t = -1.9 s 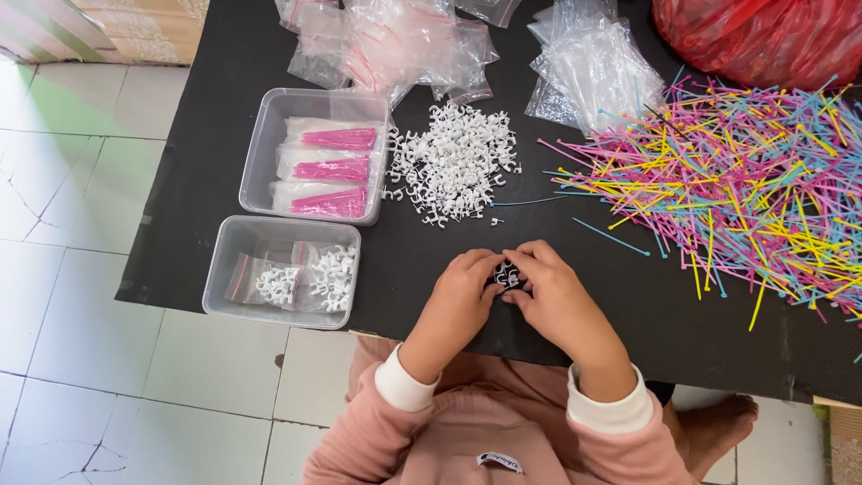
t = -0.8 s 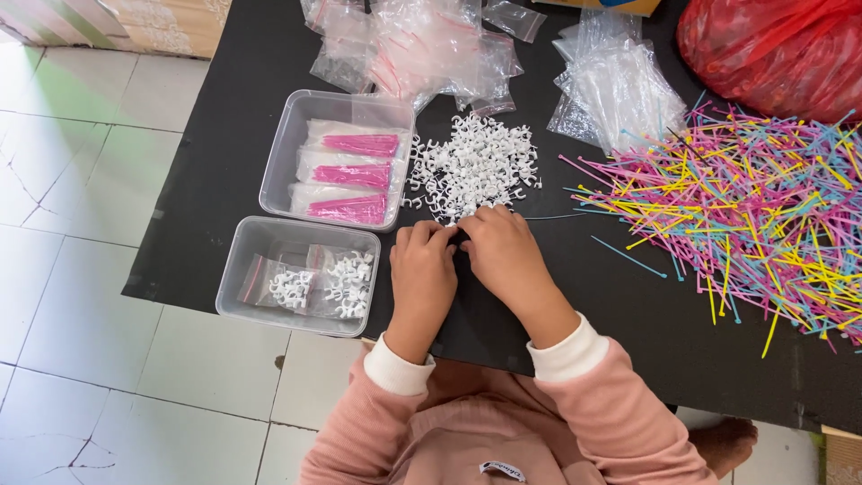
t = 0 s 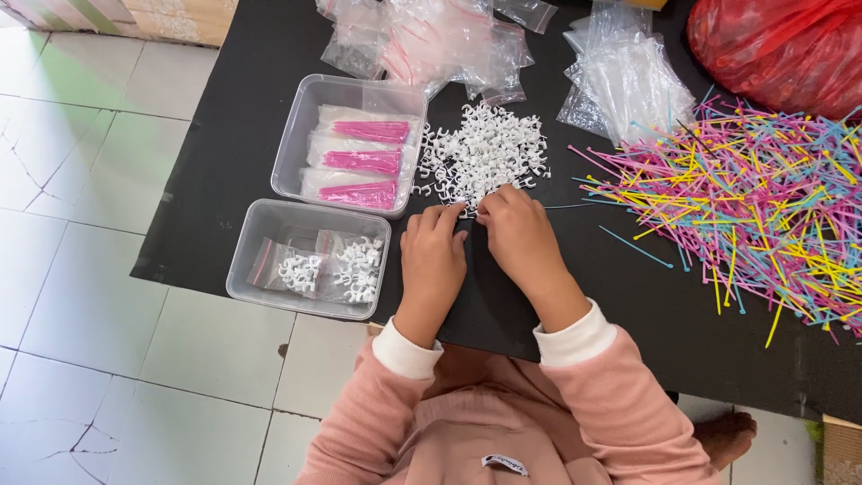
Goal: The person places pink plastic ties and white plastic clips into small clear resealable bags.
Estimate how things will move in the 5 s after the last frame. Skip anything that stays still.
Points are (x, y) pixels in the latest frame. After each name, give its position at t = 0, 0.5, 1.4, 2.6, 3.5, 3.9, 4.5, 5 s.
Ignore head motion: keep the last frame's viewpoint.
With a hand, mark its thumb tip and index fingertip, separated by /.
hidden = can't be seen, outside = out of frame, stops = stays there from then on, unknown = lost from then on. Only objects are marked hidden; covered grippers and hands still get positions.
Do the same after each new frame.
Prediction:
white plastic clip: (473, 213) (497, 276) (504, 283) hidden hidden hidden hidden hidden
white plastic clip: hidden hidden hidden hidden hidden hidden (487, 193) (520, 252)
left hand: (462, 235)/(463, 209) (489, 272)/(492, 272) (461, 239)/(456, 225) (515, 272)/(513, 266) (502, 280)/(510, 281) (488, 230)/(492, 219) (489, 203)/(488, 188) (523, 259)/(520, 253)
right hand: (480, 215)/(483, 216) (502, 276)/(499, 277) (475, 226)/(469, 222) (519, 279)/(514, 265) (524, 271)/(516, 265) (514, 209)/(504, 207) (495, 193)/(496, 189) (528, 248)/(525, 248)

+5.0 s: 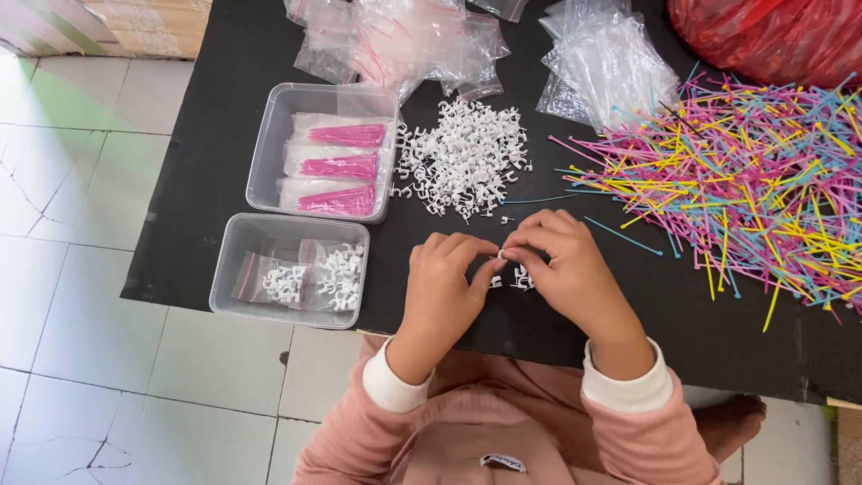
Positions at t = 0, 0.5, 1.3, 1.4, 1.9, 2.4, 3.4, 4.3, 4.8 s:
white plastic clip: (501, 253) (489, 281) (489, 281) (489, 281) (489, 281) hidden hidden hidden hidden
white plastic clip: hidden hidden hidden hidden (503, 199) (510, 270) hidden hidden hidden
white plastic clip: hidden hidden hidden hidden hidden hidden (491, 211) (501, 228) hidden
left hand: (501, 262)/(497, 256) (498, 293)/(491, 279) (493, 211)/(488, 196) (494, 211)/(490, 195) (497, 200)/(499, 191) (503, 274)/(505, 273) (484, 218)/(484, 211) (494, 237)/(496, 233) (488, 301)/(482, 271)
right hand: (506, 249)/(503, 250) (510, 269)/(505, 269) (510, 195)/(508, 193) (509, 193)/(510, 193) (514, 196)/(514, 196) (519, 264)/(512, 264) (504, 214)/(498, 208) (511, 222)/(505, 223) (528, 280)/(520, 268)

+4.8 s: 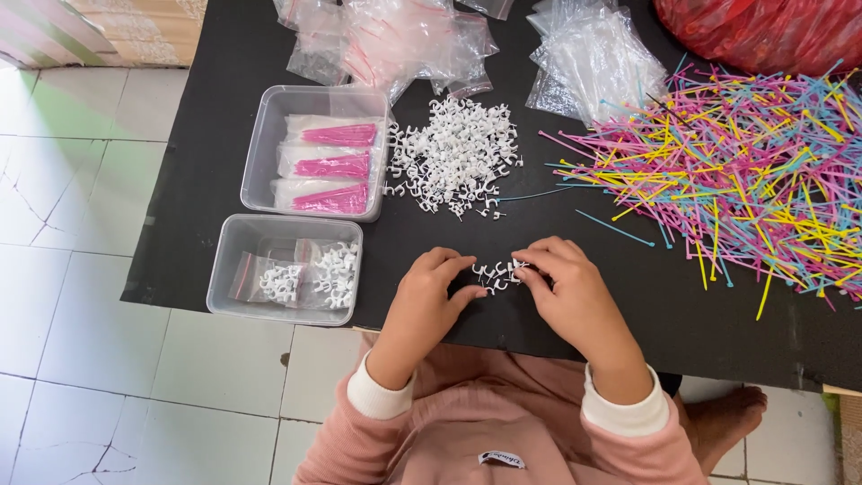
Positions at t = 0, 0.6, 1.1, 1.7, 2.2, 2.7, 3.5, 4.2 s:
white plastic clip: hidden hidden hidden (474, 192) (477, 218) (459, 277) hidden hidden
left hand: (480, 291)/(475, 262) (498, 294)/(495, 260) (478, 227)/(479, 206) (468, 204)/(469, 186) (470, 219)/(466, 220) (452, 281)/(449, 274) (471, 210)/(479, 187) (454, 263)/(458, 257)
right hand: (520, 270)/(511, 258) (510, 295)/(504, 252) (507, 216)/(495, 207) (486, 193)/(479, 188) (489, 218)/(481, 212) (467, 271)/(466, 272) (502, 199)/(504, 199) (470, 251)/(468, 254)

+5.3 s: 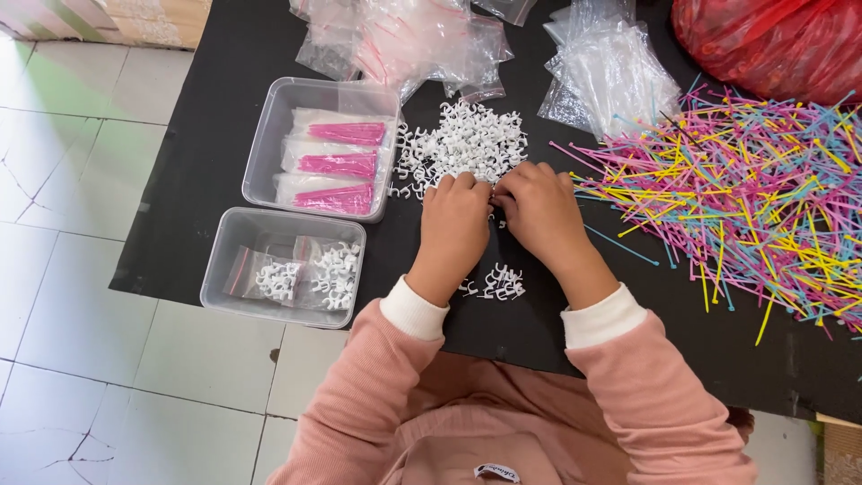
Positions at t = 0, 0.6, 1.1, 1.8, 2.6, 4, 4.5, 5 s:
white plastic clip: hidden hidden (493, 197) (487, 254) hidden hidden hidden hidden
left hand: (487, 210)/(484, 196) (485, 208)/(487, 195) (494, 201)/(488, 196) (475, 256)/(477, 257) (483, 238)/(481, 228) (471, 310)/(462, 270) (480, 306)/(482, 275) (487, 242)/(485, 223)
right hand: (502, 200)/(501, 197) (505, 204)/(501, 195) (508, 200)/(503, 193) (488, 242)/(485, 249) (487, 193)/(487, 188) (501, 275)/(490, 268) (499, 310)/(499, 269) (515, 227)/(505, 214)

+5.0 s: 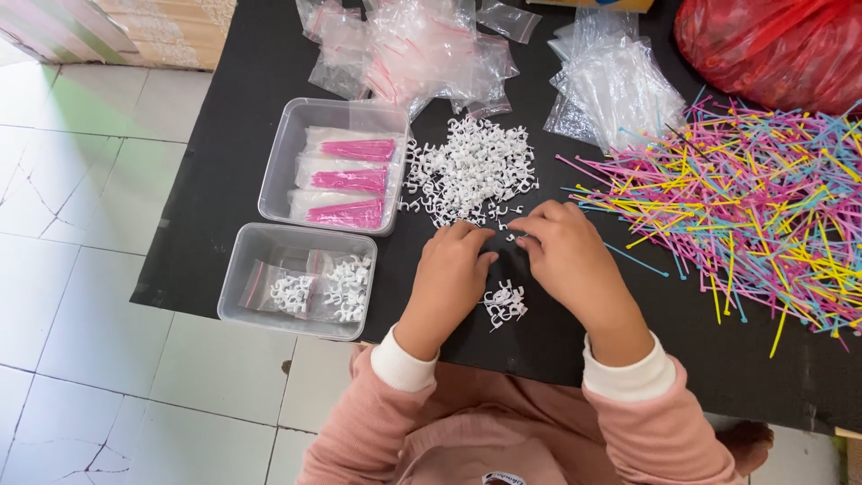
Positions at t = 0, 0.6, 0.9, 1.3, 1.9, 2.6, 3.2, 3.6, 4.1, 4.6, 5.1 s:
white plastic clip: hidden hidden (503, 220) (503, 287) hidden hidden hidden hidden hidden hidden hidden
white plastic clip: hidden hidden hidden hidden hidden (476, 221) (475, 217) (495, 274) hidden hidden hidden
left hand: (494, 256)/(492, 237) (495, 226)/(494, 217) (497, 219)/(499, 214) (495, 292)/(499, 289) (482, 255)/(481, 252) (473, 234)/(473, 227) (488, 224)/(481, 211) (491, 282)/(493, 273) (502, 318)/(494, 293) (503, 208)/(497, 191) (482, 127)/(474, 110)
right hand: (522, 241)/(512, 228) (508, 215)/(507, 213) (512, 222)/(512, 225) (507, 297)/(513, 299) (517, 251)/(509, 244) (485, 217)/(486, 214) (482, 214)/(484, 213) (502, 274)/(501, 279) (507, 295)/(511, 302) (511, 216)/(512, 217) (503, 125)/(493, 126)

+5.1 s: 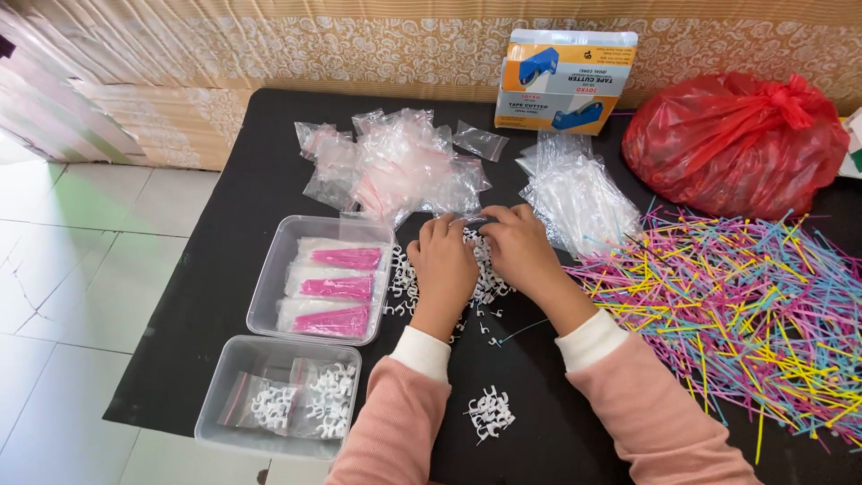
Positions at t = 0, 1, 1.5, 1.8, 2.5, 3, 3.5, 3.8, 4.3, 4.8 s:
small clear resealable bag: (473, 220) (517, 297) (513, 473) outside outside outside outside outside outside outside
left hand: (472, 243)/(464, 225) (538, 319)/(516, 256) (517, 460)/(514, 425) (509, 482)/(516, 452) outside outside outside outside outside outside
right hand: (492, 239)/(482, 238) (542, 307)/(543, 279) (532, 464)/(537, 444) outside/(541, 484) outside outside outside outside outside outside

